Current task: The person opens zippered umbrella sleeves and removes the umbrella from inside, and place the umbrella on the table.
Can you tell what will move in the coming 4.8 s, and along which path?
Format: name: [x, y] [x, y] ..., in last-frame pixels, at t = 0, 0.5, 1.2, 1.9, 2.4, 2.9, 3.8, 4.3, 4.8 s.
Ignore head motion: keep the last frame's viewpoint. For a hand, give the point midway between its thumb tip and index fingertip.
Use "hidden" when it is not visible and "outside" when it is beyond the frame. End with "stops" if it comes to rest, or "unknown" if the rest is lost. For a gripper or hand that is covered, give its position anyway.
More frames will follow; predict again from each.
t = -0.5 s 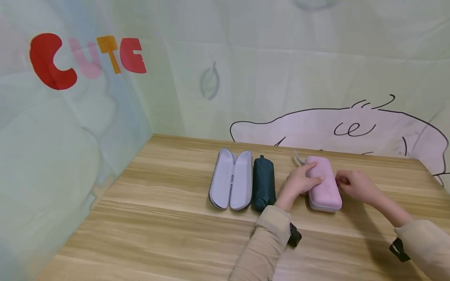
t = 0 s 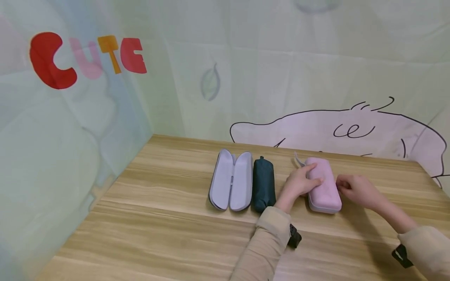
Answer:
left hand: [310, 170] [309, 171] [310, 171] [314, 172] [326, 175] [324, 175] stops
right hand: [328, 187] [329, 192] [331, 195] [334, 199] [333, 199] [335, 200] [341, 206] [342, 209] [344, 211]

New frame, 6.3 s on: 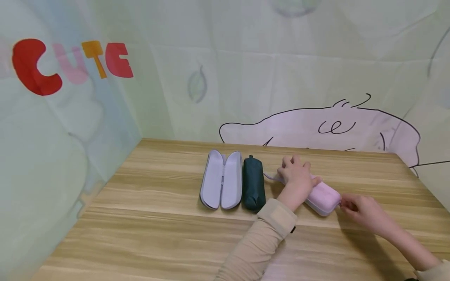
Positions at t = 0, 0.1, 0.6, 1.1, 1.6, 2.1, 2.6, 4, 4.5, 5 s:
left hand: [304, 171] [303, 171] [304, 172] [303, 172] [304, 174] [293, 178] [289, 181] stops
right hand: [331, 207] [331, 207] [332, 209] [330, 214] [328, 215] [330, 213] [332, 213] [327, 215] [323, 215] [318, 214]

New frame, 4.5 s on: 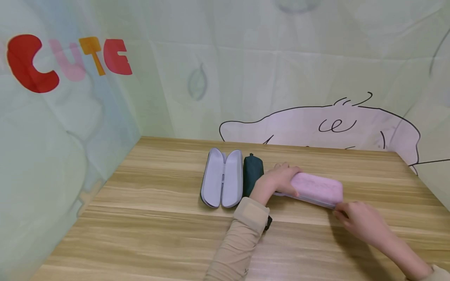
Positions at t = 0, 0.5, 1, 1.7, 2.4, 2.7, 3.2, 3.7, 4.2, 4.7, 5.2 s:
pink zippered umbrella case: [308, 188] [307, 188] [308, 188] [308, 187] [308, 187] [308, 187] [309, 187] [311, 189] [314, 190] [317, 189] [318, 187]
left hand: [291, 182] [291, 182] [291, 182] [290, 182] [291, 183] [291, 183] [293, 182] [294, 182] [297, 177] [300, 172] [305, 169]
right hand: [324, 214] [319, 213] [315, 212] [309, 211] [303, 209] [302, 208] [307, 206] [316, 180] [319, 180] [320, 186] [318, 188]

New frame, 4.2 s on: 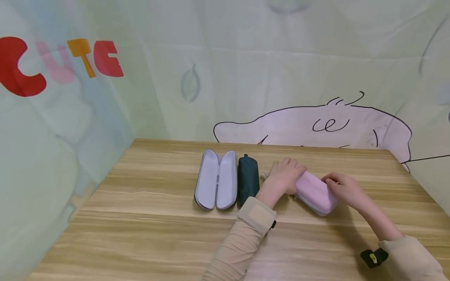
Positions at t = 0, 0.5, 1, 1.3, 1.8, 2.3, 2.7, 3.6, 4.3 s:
pink zippered umbrella case: [309, 190] [312, 189] [312, 187] [309, 187] [308, 187] [306, 186] [303, 186] [298, 187] [293, 187]
pink folded umbrella: hidden hidden hidden hidden hidden [316, 196] [316, 196] [309, 188] [306, 189]
left hand: [292, 177] [295, 172] [300, 169] [312, 173] [309, 174] [308, 174] [297, 170] [276, 174] [267, 183]
right hand: [313, 179] [314, 186] [313, 188] [312, 189] [311, 193] [309, 194] [310, 192] [298, 181] [294, 183]

